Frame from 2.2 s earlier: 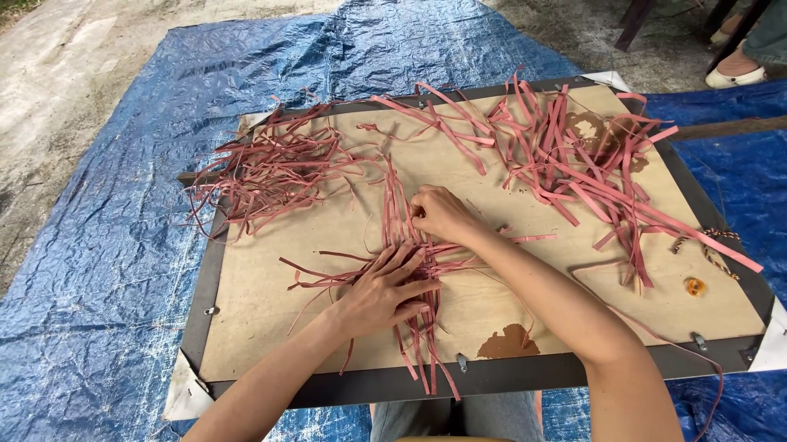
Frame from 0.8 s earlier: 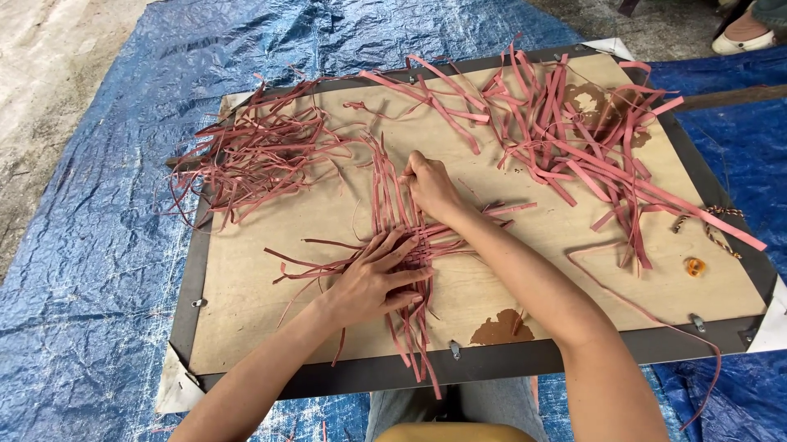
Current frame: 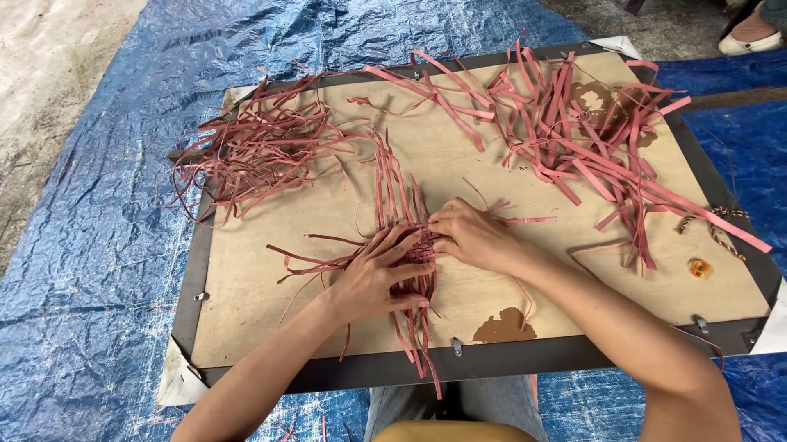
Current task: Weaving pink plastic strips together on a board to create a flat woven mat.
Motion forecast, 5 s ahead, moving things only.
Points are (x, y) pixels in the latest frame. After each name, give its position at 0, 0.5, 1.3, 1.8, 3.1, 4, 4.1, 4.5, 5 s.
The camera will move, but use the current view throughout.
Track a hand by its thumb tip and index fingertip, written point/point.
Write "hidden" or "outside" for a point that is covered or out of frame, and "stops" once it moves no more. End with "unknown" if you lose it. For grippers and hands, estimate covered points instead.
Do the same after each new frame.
left hand: (428, 303)/(434, 269) (431, 304)/(433, 266) (429, 306)/(435, 267) (430, 309)/(435, 249) (368, 264)/(359, 260) (353, 237)/(354, 234) (351, 236)/(354, 232) (349, 235)/(351, 233) (353, 246)/(355, 244)
right hand: (439, 246)/(439, 238) (437, 260)/(433, 242) (440, 258)/(433, 243) (441, 260)/(427, 246) (435, 256)/(447, 251) stops

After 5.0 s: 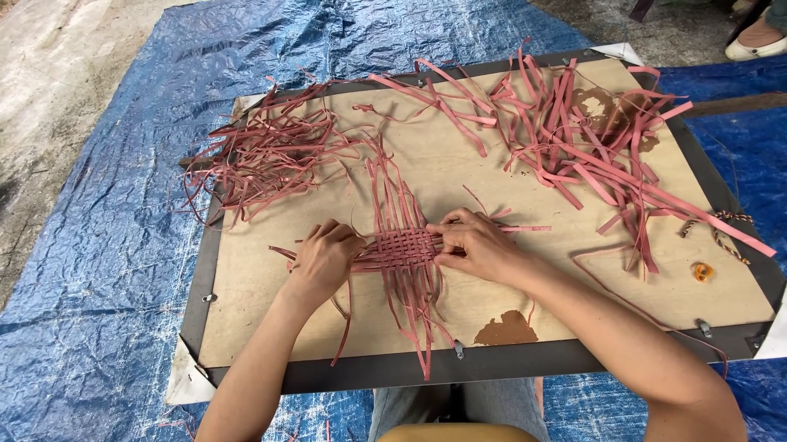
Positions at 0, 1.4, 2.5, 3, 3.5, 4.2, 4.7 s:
left hand: (357, 251)/(359, 249) (358, 249)/(366, 252) (336, 248)/(342, 244) (338, 249)/(341, 238) (321, 253)/(321, 262) (385, 260)/(383, 239) (382, 263)/(382, 241)

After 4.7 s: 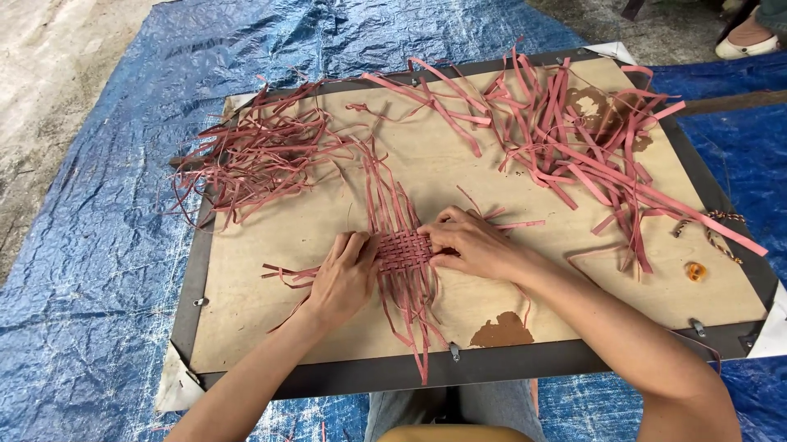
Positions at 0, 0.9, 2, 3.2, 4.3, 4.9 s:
left hand: (377, 265)/(377, 242) (382, 258)/(392, 241) (376, 272)/(369, 272) (374, 274)/(380, 262) (401, 269)/(388, 251) (429, 284)/(429, 248)
right hand: (431, 262)/(439, 258) (439, 269)/(444, 259) (429, 269)/(444, 266) (444, 270)/(443, 258) (452, 281)/(436, 259) (473, 284)/(456, 258)

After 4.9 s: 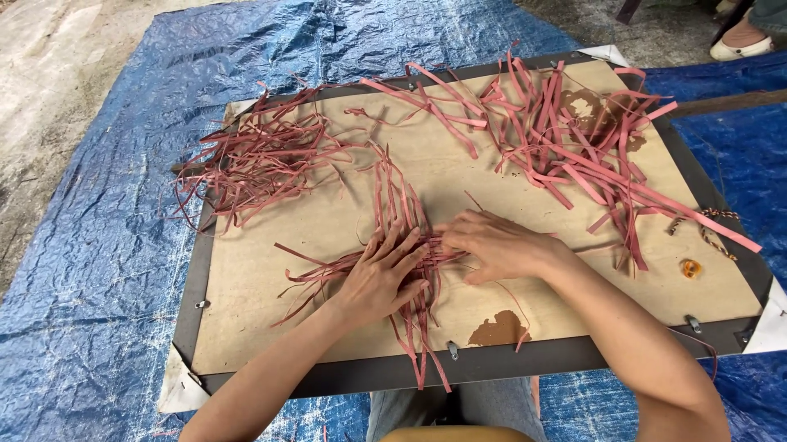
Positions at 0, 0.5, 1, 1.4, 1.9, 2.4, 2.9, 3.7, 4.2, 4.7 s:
left hand: (427, 283)/(427, 248) (434, 297)/(427, 247) (434, 295)/(428, 248) (433, 295)/(428, 251) (432, 292)/(425, 255) (431, 289)/(425, 259) (425, 281)/(423, 259) (406, 274)/(414, 258) (406, 276)/(415, 254) (413, 275)/(419, 251)
right hand: (471, 283)/(454, 258) (451, 254)/(456, 260) (454, 269)/(460, 270) (447, 266)/(456, 269) (446, 270)/(455, 270) (446, 267)/(444, 266) (444, 262)/(442, 256) (425, 274)/(427, 273) (425, 265)/(426, 256) (436, 264)/(434, 253)

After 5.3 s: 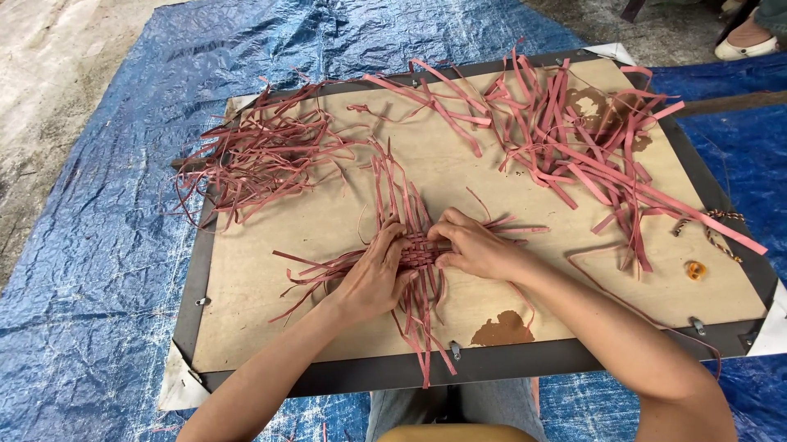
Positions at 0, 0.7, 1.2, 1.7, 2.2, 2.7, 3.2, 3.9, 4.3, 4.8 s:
left hand: (418, 273)/(409, 244) (418, 271)/(409, 242) (416, 273)/(405, 245) (417, 270)/(409, 239) (417, 271)/(412, 240) (420, 270)/(404, 236) (413, 282)/(385, 241) (403, 296)/(383, 244) (386, 294)/(377, 247) (383, 293)/(376, 254)

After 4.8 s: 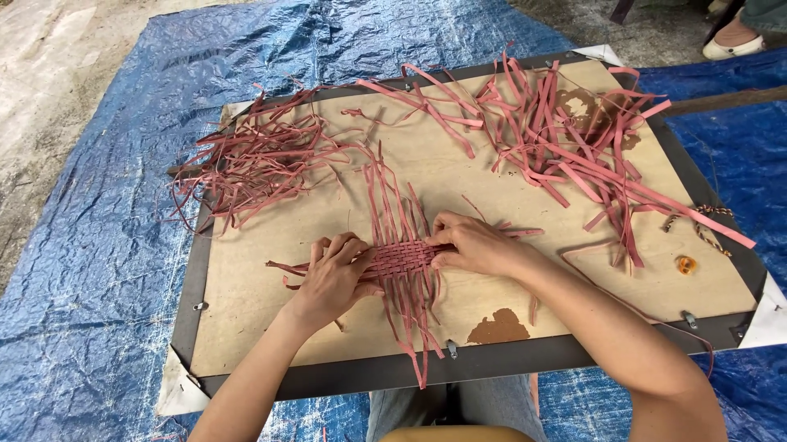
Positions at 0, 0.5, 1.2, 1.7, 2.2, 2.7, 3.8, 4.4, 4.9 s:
left hand: (379, 295)/(372, 256) (378, 295)/(367, 254) (383, 293)/(371, 253) (414, 292)/(400, 244) (415, 295)/(403, 243) (414, 296)/(402, 246) (419, 300)/(429, 263) stops
right hand: (438, 265)/(433, 250) (438, 264)/(433, 246) (434, 268)/(434, 240) (436, 267)/(431, 237) (436, 269)/(425, 239) (429, 276)/(423, 245) (431, 282)/(419, 239) (441, 262)/(419, 235) (459, 250)/(456, 249)

